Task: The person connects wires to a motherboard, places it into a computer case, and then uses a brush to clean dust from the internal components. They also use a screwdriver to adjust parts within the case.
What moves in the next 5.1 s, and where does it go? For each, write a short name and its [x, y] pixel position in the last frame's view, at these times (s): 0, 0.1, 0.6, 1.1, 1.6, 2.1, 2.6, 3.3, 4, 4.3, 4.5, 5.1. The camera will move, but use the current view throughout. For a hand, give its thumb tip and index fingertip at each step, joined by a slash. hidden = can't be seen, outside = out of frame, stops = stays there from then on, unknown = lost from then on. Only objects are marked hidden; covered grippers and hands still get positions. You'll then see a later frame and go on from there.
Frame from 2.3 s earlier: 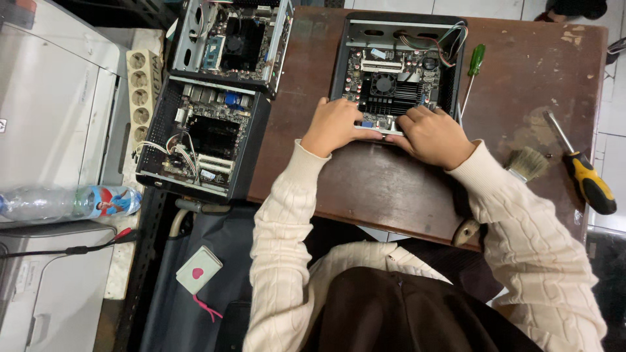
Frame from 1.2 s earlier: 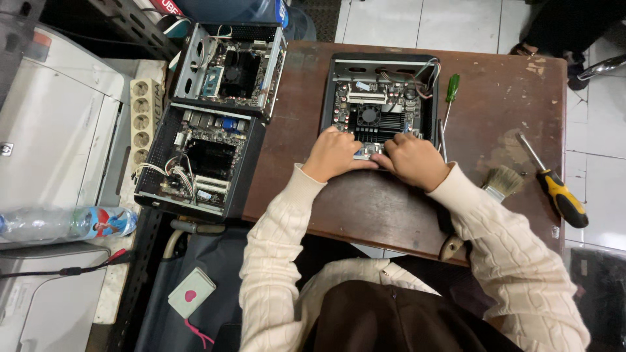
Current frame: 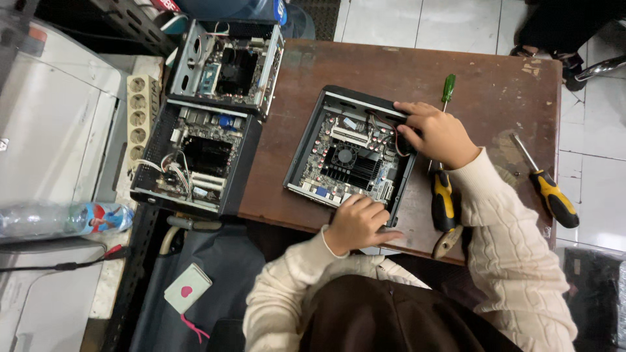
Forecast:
left hand: [405, 238]/[381, 223] [403, 237]/[381, 219] [387, 234]/[375, 202] [379, 227]/[377, 206] [382, 230]/[380, 201] [321, 131]/[321, 127] [327, 133]/[323, 127] [324, 129]/[322, 129] [324, 129]/[322, 126] [324, 130]/[320, 130] stops
right hand: [397, 129]/[408, 132] [397, 130]/[410, 134] [400, 127]/[414, 134] [400, 127]/[416, 135] [403, 131]/[413, 131] [399, 127]/[405, 128] [397, 126]/[402, 125] [360, 128]/[385, 136] [373, 140]/[381, 131] stops

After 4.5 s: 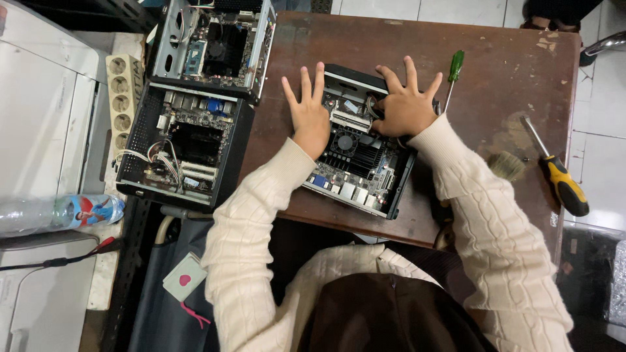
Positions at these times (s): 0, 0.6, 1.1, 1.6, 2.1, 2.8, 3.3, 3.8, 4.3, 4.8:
open black mini computer case with motherboard: [352, 142] [352, 142] [353, 142] [352, 142] [352, 141] [353, 141] [351, 141] [345, 131] [344, 129] [363, 161]
left hand: [322, 117]/[317, 119] [321, 118]/[317, 118] [321, 115]/[318, 114] [322, 117]/[321, 124] [314, 170]/[313, 147] [326, 179]/[307, 176] [335, 212]/[336, 172] [339, 175]/[332, 173] [294, 121]/[286, 96] [330, 114]/[332, 87]
right hand: [372, 128]/[380, 121] [373, 129]/[382, 121] [376, 130]/[376, 117] [377, 127]/[379, 113] [377, 125]/[381, 116] [377, 126]/[379, 115] [377, 126]/[379, 113] [388, 131]/[394, 120] [370, 211]/[378, 185] [335, 238]/[336, 218]

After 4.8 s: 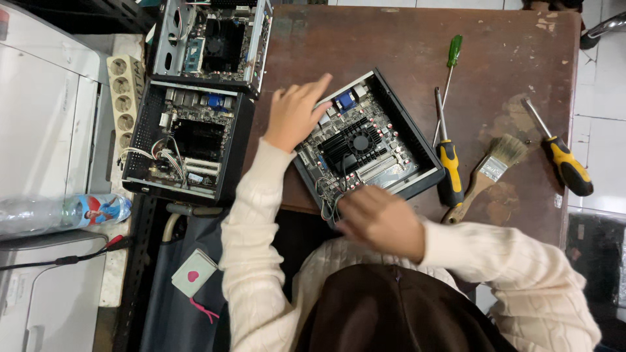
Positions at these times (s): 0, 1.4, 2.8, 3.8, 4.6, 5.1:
open black mini computer case with motherboard: [365, 149] [355, 158] [370, 132] stops
wooden-handled paintbrush: [488, 174] [488, 174] [488, 174] [489, 177] [515, 209] [487, 245]
left hand: [331, 103]/[331, 76] [264, 128]/[265, 116] [333, 151]/[308, 114] [417, 201]/[400, 184] [319, 198]/[322, 194] [360, 200]/[350, 188]
right hand: [339, 225]/[340, 205] [351, 110]/[353, 84] [522, 206]/[519, 197] [457, 229]/[440, 224] [554, 249]/[567, 243] [481, 250]/[479, 236]

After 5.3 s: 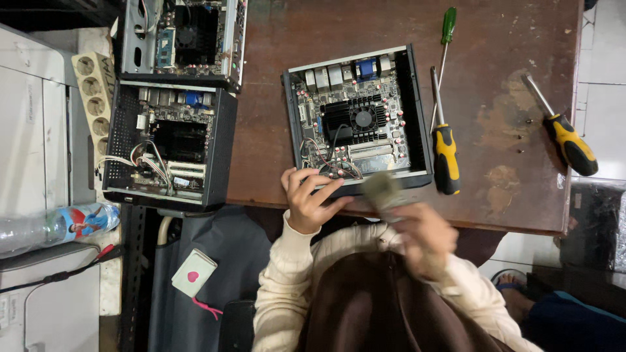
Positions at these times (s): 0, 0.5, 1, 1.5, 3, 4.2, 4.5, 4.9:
wooden-handled paintbrush: [409, 227] [437, 234] [447, 233] [424, 233] [314, 100] [385, 40] [385, 34] [373, 58]
left hand: [351, 196]/[343, 181] [349, 196]/[340, 181] [349, 195]/[340, 179] [348, 196]/[340, 180] [337, 201]/[291, 182] [339, 201]/[307, 178] stops
right hand: [403, 234]/[392, 229] [425, 233]/[416, 228] [437, 233]/[426, 228] [413, 230]/[401, 228] [298, 113]/[297, 124] [376, 36]/[376, 35] [351, 32]/[355, 30] [352, 63]/[352, 57]

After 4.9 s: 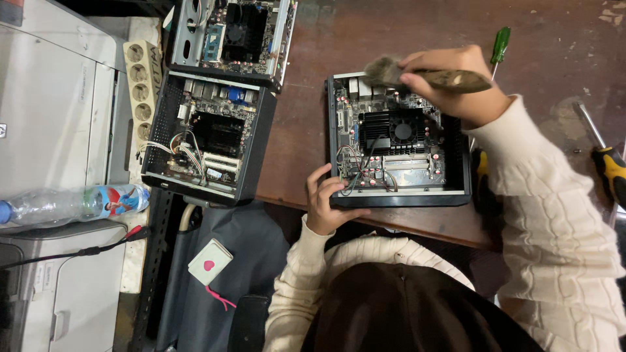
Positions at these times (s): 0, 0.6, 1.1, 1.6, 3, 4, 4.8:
wooden-handled paintbrush: [425, 76] [490, 87] [461, 111] [454, 115] [458, 170] [454, 147] [487, 92]
left hand: [369, 212]/[341, 185] [368, 213]/[341, 186] [367, 212]/[338, 187] [369, 213]/[339, 187] [367, 211]/[353, 189] [375, 103]/[370, 73] [368, 99]/[370, 72]
right hand: [402, 79]/[402, 72] [457, 81]/[466, 84] [443, 104]/[445, 110] [436, 109]/[449, 124] [437, 178]/[435, 169] [410, 147]/[401, 120] [468, 97]/[460, 84]

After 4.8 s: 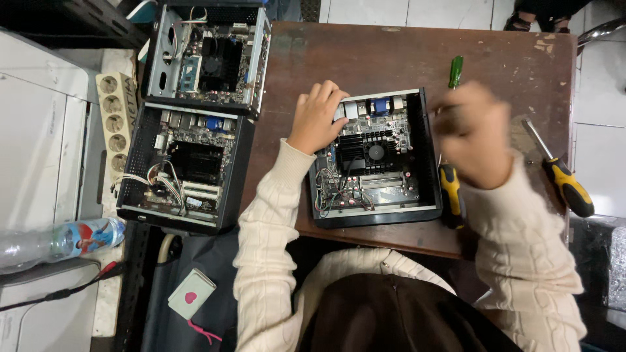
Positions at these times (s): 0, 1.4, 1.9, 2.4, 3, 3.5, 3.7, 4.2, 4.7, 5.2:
wooden-handled paintbrush: [452, 117] [495, 63] [509, 69] [491, 86] [494, 47] [495, 54] [445, 82] [347, 122] [347, 163] [348, 120]
left hand: [345, 124]/[345, 100] [346, 123]/[345, 97] [346, 123]/[346, 98] [293, 83]/[299, 79] [305, 87]/[318, 80] [264, 79]/[270, 77] [279, 77]/[286, 74] [309, 96]/[312, 79] [310, 96]/[312, 78] [309, 95]/[310, 72]
right hand: [436, 122]/[428, 111] [480, 47]/[483, 41] [510, 41]/[505, 44] [490, 58]/[488, 62] [512, 43]/[492, 43] [531, 56]/[497, 55] [481, 96]/[448, 95] [355, 131]/[349, 133] [347, 166]/[347, 173] [352, 120]/[343, 112]

